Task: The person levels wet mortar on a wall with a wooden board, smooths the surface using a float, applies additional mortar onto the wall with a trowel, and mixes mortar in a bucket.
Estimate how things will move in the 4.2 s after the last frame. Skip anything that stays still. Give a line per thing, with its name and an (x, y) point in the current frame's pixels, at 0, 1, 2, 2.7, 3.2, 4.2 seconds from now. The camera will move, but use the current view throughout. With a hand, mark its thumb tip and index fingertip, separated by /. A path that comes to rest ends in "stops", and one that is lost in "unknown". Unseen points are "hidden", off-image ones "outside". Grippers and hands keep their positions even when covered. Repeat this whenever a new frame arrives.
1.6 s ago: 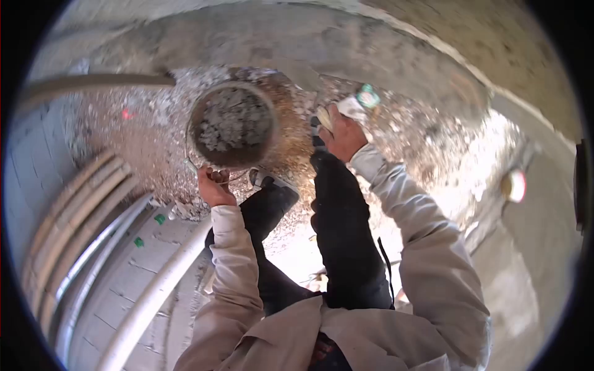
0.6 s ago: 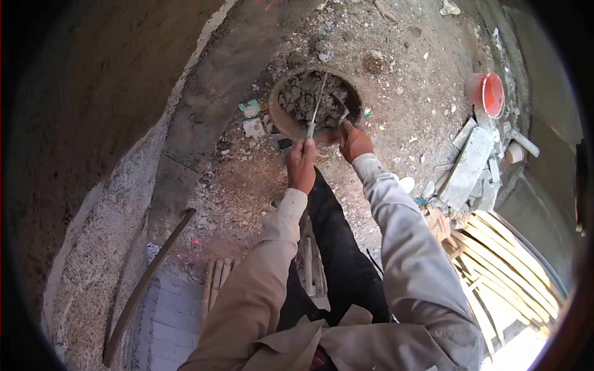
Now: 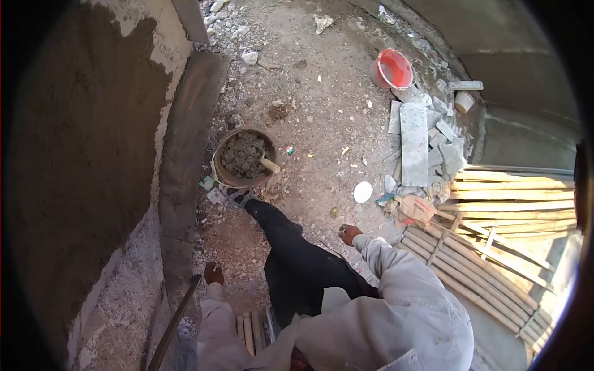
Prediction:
small plastic cup with red label: hidden (388, 63) (412, 50) (378, 159) (347, 150) hidden
left hand: (218, 267)/(215, 264) (386, 175)/(381, 180) (393, 207)/(387, 207) (359, 297)/(357, 296) (368, 291)/(366, 289) (229, 275)/(228, 272)
right hand: (339, 233)/(341, 230) (388, 70)/(389, 65) (421, 61)/(421, 58) (347, 176)/(338, 149) (363, 157)/(356, 144) (301, 184)/(303, 172)

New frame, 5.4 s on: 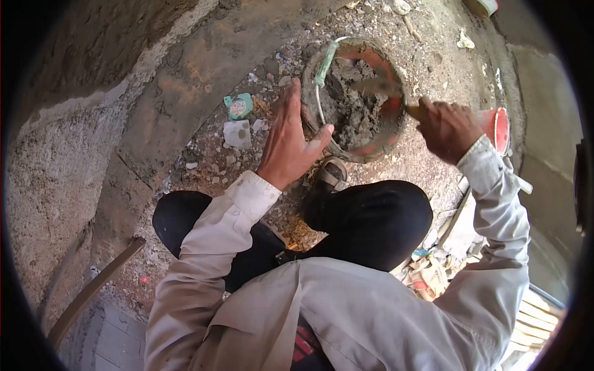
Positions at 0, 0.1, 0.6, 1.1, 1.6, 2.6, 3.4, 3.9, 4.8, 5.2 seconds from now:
mortar bucket with wire handle: (354, 99) (354, 99) (355, 99) (355, 99) (352, 100) (369, 114) stops
trowel with wooden handle: (394, 97) (384, 79) (392, 94) (379, 108) (368, 104) (397, 151) (410, 112) (375, 158) (373, 149) (377, 109)
left hand: (326, 126)/(296, 84) (320, 123)/(299, 87) (317, 121)/(297, 85) (315, 120)/(296, 85) (315, 117)/(294, 84) (341, 122)/(332, 87) (341, 131)/(334, 94) (341, 129)/(333, 94) (334, 125)/(326, 92) (337, 126)/(327, 92)
right hand: (425, 118)/(420, 102) (401, 96)/(397, 89) (435, 119)/(419, 108) (415, 136)/(399, 122) (387, 114)/(385, 114) (407, 169)/(405, 161) (434, 132)/(422, 124) (378, 175)/(377, 170) (382, 167)/(383, 155) (386, 118)/(383, 109)

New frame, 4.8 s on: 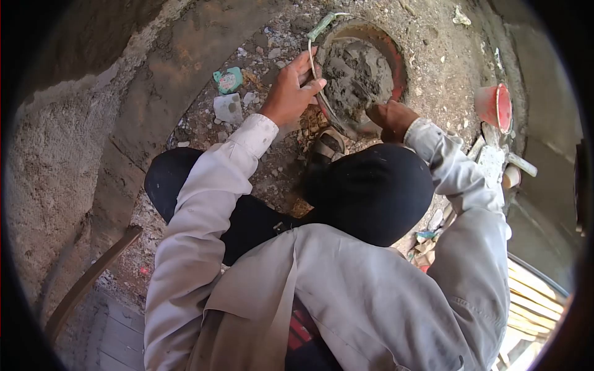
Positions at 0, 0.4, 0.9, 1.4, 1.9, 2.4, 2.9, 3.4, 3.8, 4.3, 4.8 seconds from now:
trowel with wooden handle: (368, 109) (370, 73) (391, 78) (404, 68) (365, 117) (420, 94) (423, 82) (397, 93) (376, 105) (380, 113) (393, 94)
left hand: (323, 83)/(312, 51) (325, 82)/(313, 50) (324, 82)/(314, 51) (327, 81)/(315, 49) (337, 85)/(329, 52) (328, 73)/(316, 43) (325, 73)/(314, 43) (324, 73)/(315, 45) (325, 75)/(314, 46) (331, 77)/(320, 46) (326, 70)/(316, 43)
right hand: (380, 131)/(379, 118) (381, 83)/(377, 75) (399, 98)/(399, 94) (420, 92)/(413, 84) (367, 130)/(366, 127) (426, 132)/(427, 125) (444, 112)/(433, 97) (428, 122)/(418, 110) (394, 126)/(390, 115) (393, 134)/(392, 134) (417, 132)/(411, 128)

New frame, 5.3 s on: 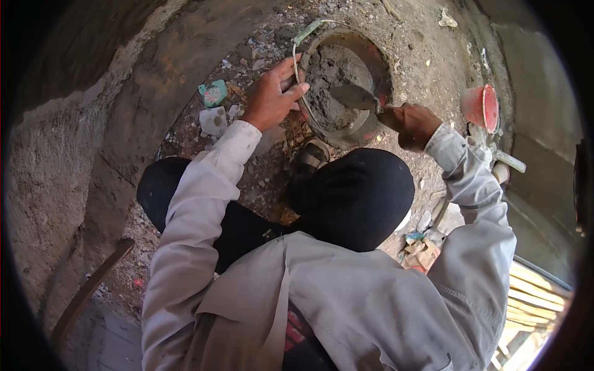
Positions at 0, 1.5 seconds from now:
trowel with wooden handle: (371, 105) (366, 116)
right hand: (407, 130)/(390, 120) (380, 134)/(373, 130)

